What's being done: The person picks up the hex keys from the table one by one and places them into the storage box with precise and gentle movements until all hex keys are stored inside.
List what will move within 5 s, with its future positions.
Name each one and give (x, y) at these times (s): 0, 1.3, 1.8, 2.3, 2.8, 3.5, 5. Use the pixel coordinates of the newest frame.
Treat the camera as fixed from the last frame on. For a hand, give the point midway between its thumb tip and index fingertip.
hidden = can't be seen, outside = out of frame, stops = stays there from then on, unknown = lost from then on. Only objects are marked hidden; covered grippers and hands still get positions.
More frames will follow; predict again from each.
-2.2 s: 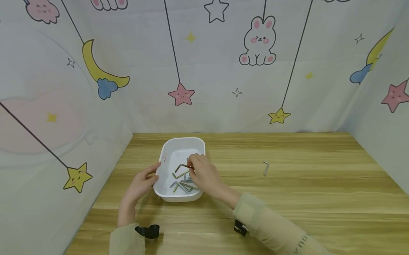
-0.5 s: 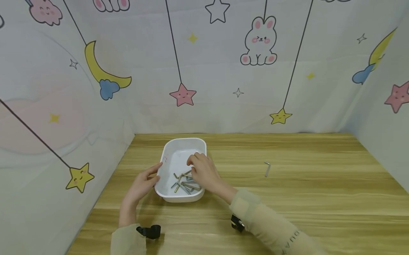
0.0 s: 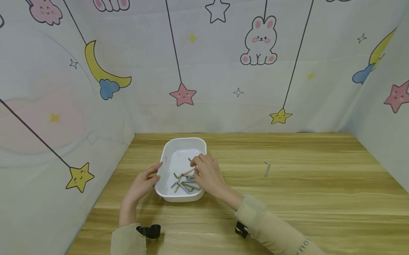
right hand: (191, 167) (212, 169) (222, 170) (236, 171) (245, 170) (255, 165) (261, 163)

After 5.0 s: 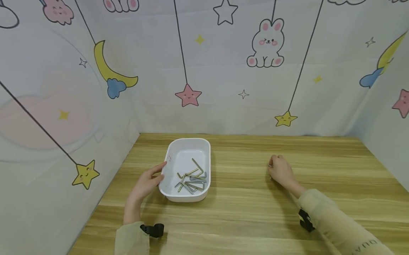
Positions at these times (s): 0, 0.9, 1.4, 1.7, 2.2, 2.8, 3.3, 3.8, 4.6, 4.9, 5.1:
silver hex key: hidden (270, 175) (268, 175) (263, 174) (257, 172) (247, 171) (236, 171) (227, 170) (211, 169) (205, 171) (203, 171)
right hand: (265, 166) (265, 166) (264, 165) (261, 164) (256, 164) (244, 163) (234, 162) (226, 161) (212, 160) (206, 162) (204, 162)

